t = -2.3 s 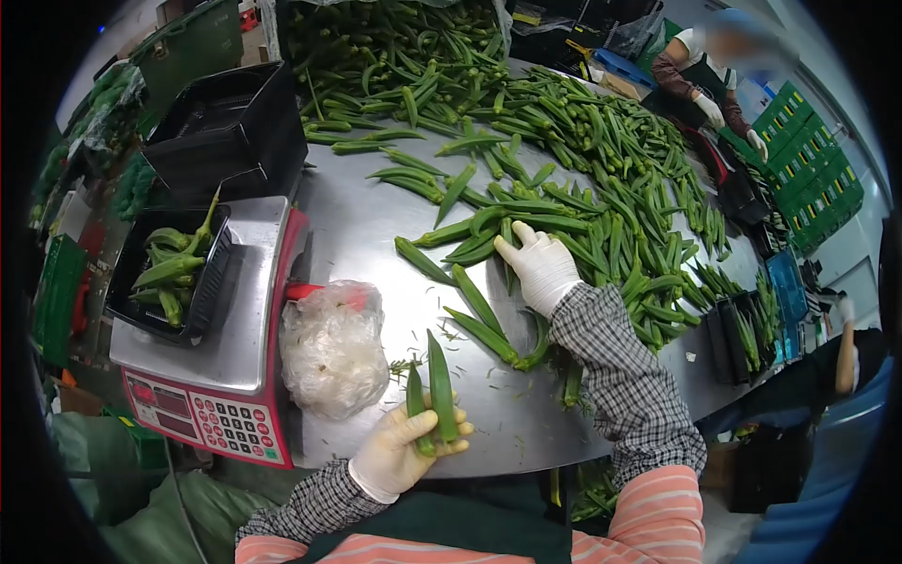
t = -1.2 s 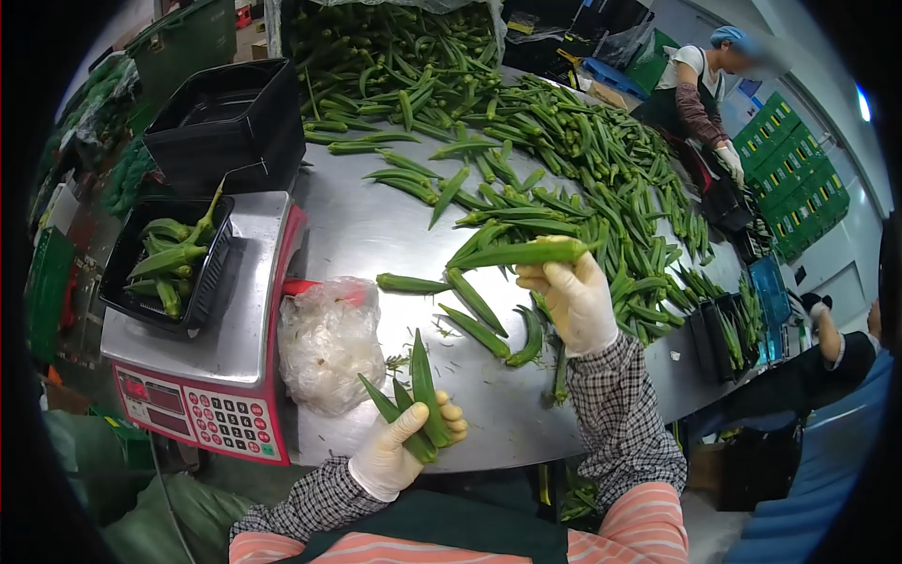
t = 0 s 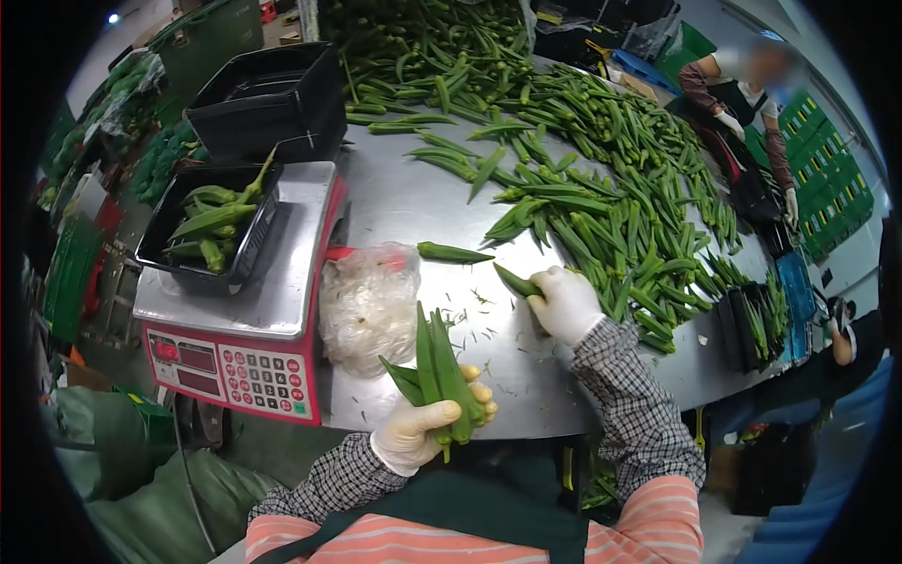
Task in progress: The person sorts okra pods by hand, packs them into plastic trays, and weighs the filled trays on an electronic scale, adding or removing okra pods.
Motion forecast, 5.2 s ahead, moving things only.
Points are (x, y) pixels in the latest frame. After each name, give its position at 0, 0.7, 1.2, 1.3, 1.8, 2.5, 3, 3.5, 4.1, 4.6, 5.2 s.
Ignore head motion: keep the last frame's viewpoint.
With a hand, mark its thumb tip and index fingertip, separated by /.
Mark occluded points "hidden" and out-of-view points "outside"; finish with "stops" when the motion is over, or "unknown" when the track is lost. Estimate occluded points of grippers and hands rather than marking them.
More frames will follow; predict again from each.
black plastic tray: (209, 226) (209, 226) (209, 226) (209, 226) (209, 226) (209, 226) (209, 226) (209, 226) (209, 226) (209, 226) (233, 233)
small bunch of okra pods: (441, 382) (309, 251) (197, 220) (201, 234) (201, 234) (201, 234) (201, 234) (201, 234) (201, 234) (201, 234) (254, 240)
curved long-stemmed okra pod: (245, 195) (245, 195) hidden hidden hidden (239, 166) (338, 294) (412, 361) (494, 327) (503, 322) (515, 315)
green okra pod: hidden hidden (175, 178) (190, 131) (253, 183) (274, 34) (392, 158) (525, 242) hidden hidden hidden
left hand: (450, 406)/(472, 372) (264, 360)/(281, 267) (137, 344)/(135, 295) (107, 312)/(106, 270) (158, 282)/(151, 246) (141, 217)/(144, 210) (212, 325)/(182, 258) (409, 393)/(399, 355) (485, 355)/(490, 322) (412, 404)/(405, 369) (243, 231)/(234, 189)
right hand: (529, 298)/(537, 285) (287, 338)/(277, 225) (180, 187)/(204, 158) (196, 142)/(219, 123) (265, 185)/(268, 171) (274, 81)/(272, 84) (388, 221)/(374, 213) (518, 273)/(514, 266) (563, 272)/(574, 247) (336, 250)/(335, 216) (271, 232)/(292, 202)

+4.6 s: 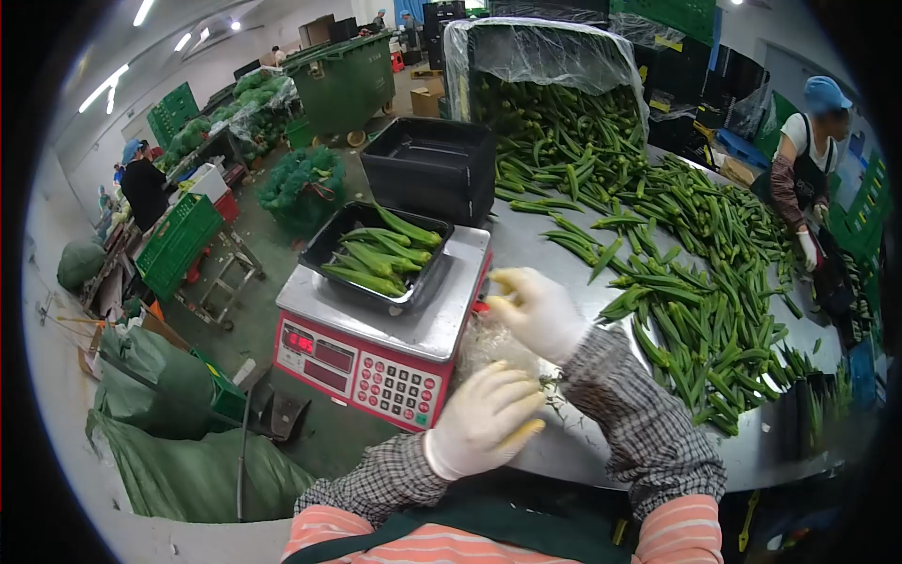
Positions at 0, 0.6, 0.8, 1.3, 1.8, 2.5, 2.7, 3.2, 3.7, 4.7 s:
black plastic tray: (376, 255) (400, 268) (401, 266) (626, 304) (831, 408) (823, 407) stops
black plastic tray: (428, 147) (428, 147) (428, 147) (428, 147) (430, 141) (399, 265) (388, 263) stops
small bunch of okra pods: (374, 261) (420, 279) (420, 274) (629, 311) (832, 415) (826, 410) stops
large bunch of okra pods: hidden hidden hidden hidden hidden hidden hidden (641, 458) (631, 456) (615, 409)
left hand: (532, 421)/(540, 391) (420, 270)/(415, 235) (429, 273)/(428, 239) (450, 173)/(441, 150) (455, 164)/(440, 160) (483, 356)/(493, 308) (611, 450)/(627, 421) (642, 463)/(648, 458) (641, 443)/(653, 454) (630, 416)/(635, 398)
right hand: (497, 302)/(499, 277) (448, 277)/(463, 258) (456, 279)/(474, 293) (691, 347)/(677, 356) (834, 442)/(828, 445) (730, 400)/(728, 389) (730, 401)/(730, 390) (728, 431)/(732, 414) (713, 452)/(716, 437) (696, 326)/(698, 317)

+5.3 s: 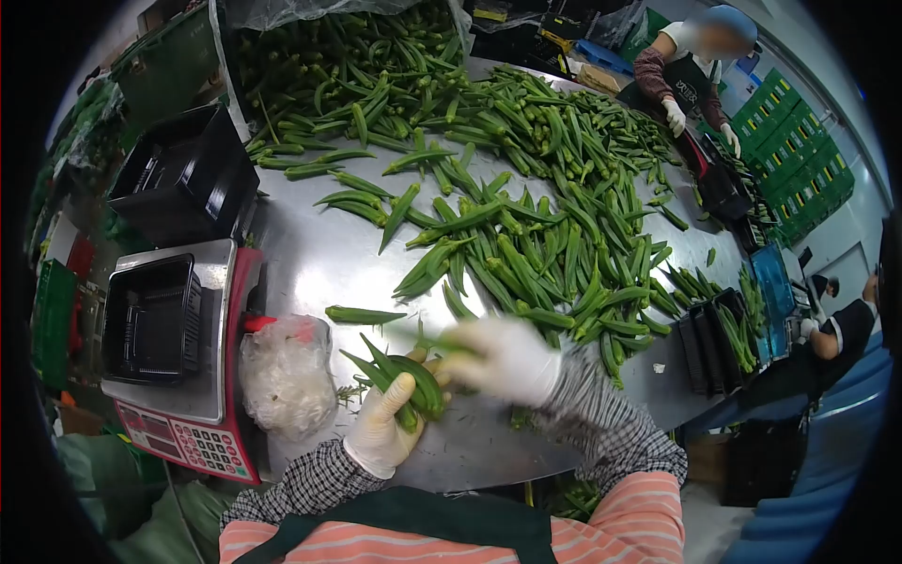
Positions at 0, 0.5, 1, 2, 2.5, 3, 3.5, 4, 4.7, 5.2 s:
large bunch of okra pods: (403, 385) (390, 393) (368, 401) (351, 445) (345, 438) (325, 432) (327, 418) (319, 415) (317, 411) (332, 429)
left hand: (407, 377)/(423, 355) (396, 400)/(408, 365) (374, 399)/(394, 375) (353, 449)/(376, 420) (342, 440)/(362, 393) (315, 433)/(341, 398) (319, 422)/(347, 392) (315, 420)/(340, 387) (306, 413)/(328, 381) (333, 430)/(352, 392)
right hand: (451, 361)/(449, 339) (479, 217)/(469, 203) (363, 334)/(372, 305) (426, 367)/(412, 358) (382, 447)/(367, 415) (410, 232)/(424, 202) (430, 243)/(433, 238) (362, 224)/(365, 194) (369, 419)/(354, 367) (407, 414)/(380, 409)

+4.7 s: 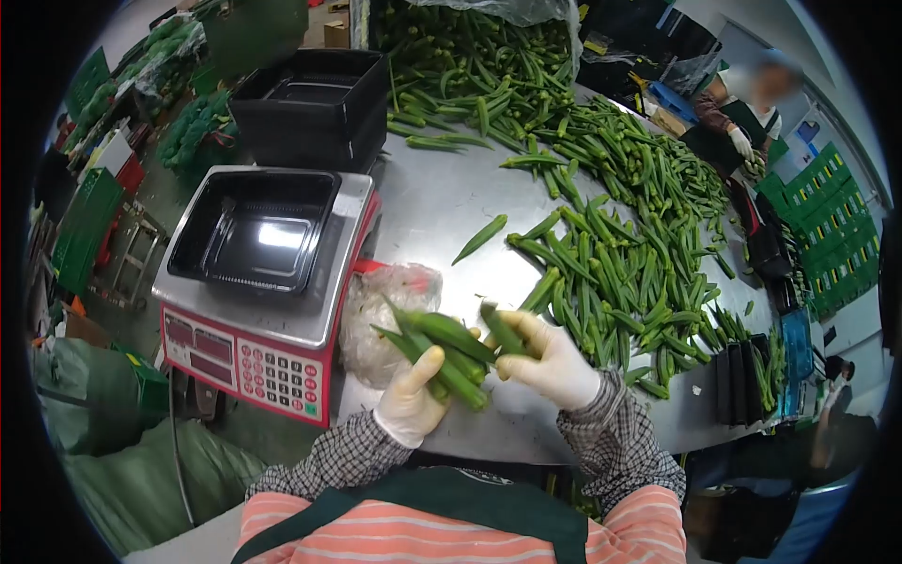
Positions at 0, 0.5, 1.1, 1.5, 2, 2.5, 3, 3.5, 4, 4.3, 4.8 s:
large bunch of okra pods: (441, 352) (453, 372) (457, 402) (442, 398) (454, 394) (442, 358) (235, 214) (224, 231) (290, 236) (259, 227) (259, 227)
pair of okra pods: hidden hidden hidden hidden hidden hidden hidden hidden hidden (525, 244) (515, 209)
left hand: (439, 350)/(457, 326) (463, 370)/(478, 341) (449, 397)/(476, 370) (421, 395)/(460, 363) (431, 381)/(470, 354) (441, 361)/(457, 329) (196, 194)/(230, 193) (152, 189)/(171, 162) (319, 196)/(314, 148) (211, 195)/(201, 132) (309, 378)/(301, 336)
right hand: (499, 364)/(490, 316) (536, 364)/(502, 360) (504, 404)/(497, 380) (487, 338)/(498, 326) (557, 334)/(547, 324) (490, 324)/(477, 291) (227, 155)/(253, 162) (498, 195)/(493, 201) (560, 254)/(552, 255) (530, 258)/(528, 249) (507, 221)/(522, 214)

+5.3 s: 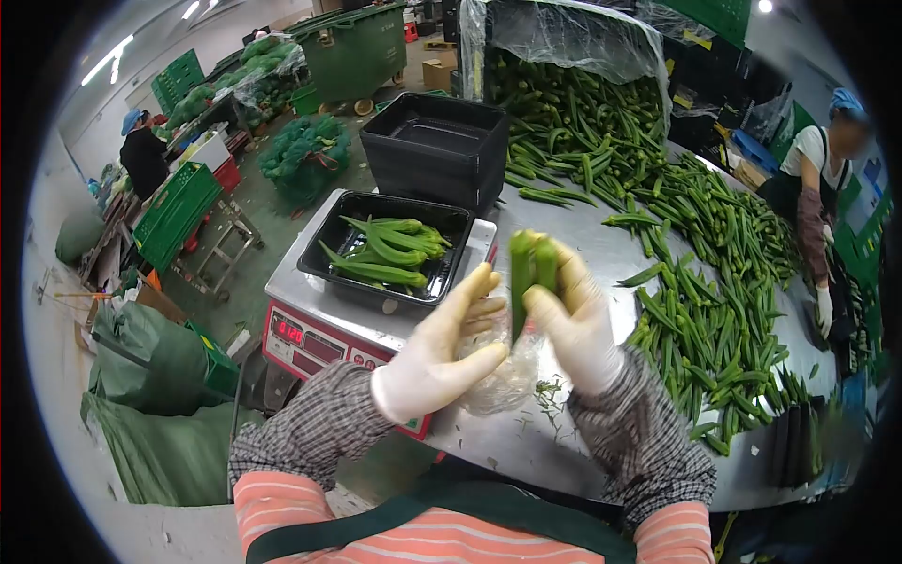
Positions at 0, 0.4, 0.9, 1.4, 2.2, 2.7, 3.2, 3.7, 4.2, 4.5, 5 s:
pair of okra pods: (531, 275) (401, 253) (370, 249) hidden hidden hidden hidden hidden hidden hidden hidden
green okra pod: hidden hidden hidden hidden (651, 295) (634, 333) (537, 411) (545, 399) (620, 314) (626, 313) (560, 205)
green okra pod: hidden hidden hidden hidden hidden hidden hidden (650, 248) (759, 515) hidden hidden
left hand: (506, 352)/(496, 270) (368, 256)/(386, 215) (288, 205)/(294, 162) (384, 226)/(386, 184) (423, 387)/(436, 352) (548, 444)/(572, 412) (548, 384)/(562, 386) (566, 376)/(575, 375) (635, 331)/(625, 317) (642, 331)/(638, 324) (594, 213)/(602, 188)
right hand: (528, 295)/(532, 239) (548, 318)/(562, 258) (567, 307)/(561, 291) (506, 315)/(501, 301) (655, 312)/(664, 308) (639, 352)/(649, 349) (655, 315)/(650, 302) (661, 269)/(660, 259) (751, 526)/(765, 514) (726, 510)/(738, 498) (689, 458)/(697, 442)

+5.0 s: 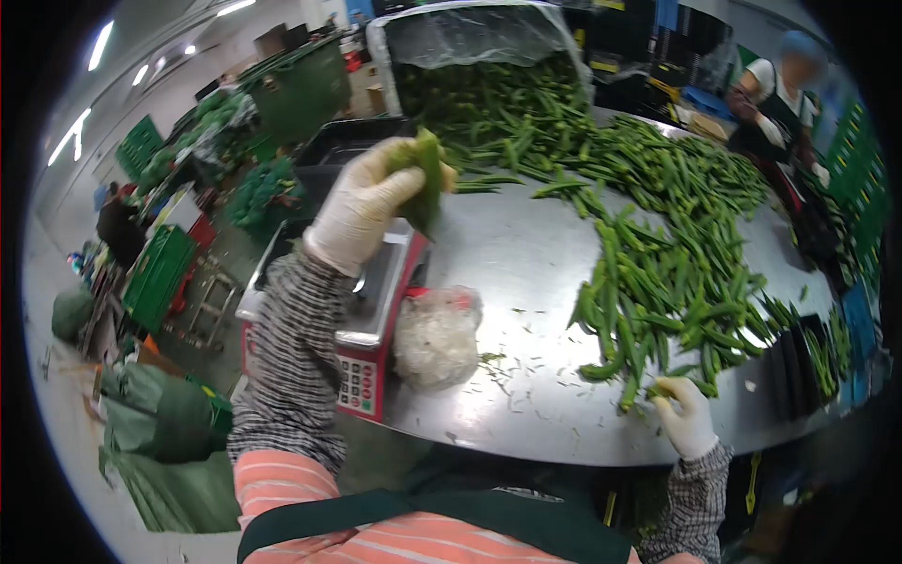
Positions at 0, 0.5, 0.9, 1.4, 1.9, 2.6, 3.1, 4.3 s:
black plastic tray: (323, 256) (323, 256) (323, 256) (336, 249) (543, 280) (766, 395) (766, 395) hidden
black plastic tray: (345, 145) (345, 145) (345, 145) (345, 145) (345, 145) (368, 143) (326, 250) (368, 240)
large bunch of okra pods: (323, 261) (323, 261) (323, 261) (345, 248) (536, 280) (768, 395) (768, 395) hidden
green okra pod: (423, 180) (314, 235) (314, 235) hidden hidden hidden hidden hidden
left hand: (425, 174)/(439, 154) (257, 189)/(263, 173) (272, 217)/(276, 199) (334, 230)/(343, 199) (331, 163)/(327, 142) (374, 148)/(361, 144) (328, 278)/(319, 257) (513, 426)/(521, 400)
right hand: (658, 402)/(662, 385) (629, 362)/(628, 342) (460, 311)/(453, 297) (354, 256)/(381, 271) (602, 312)/(595, 317) (772, 443)/(764, 445) (710, 390)/(730, 375) (746, 298)/(754, 279)

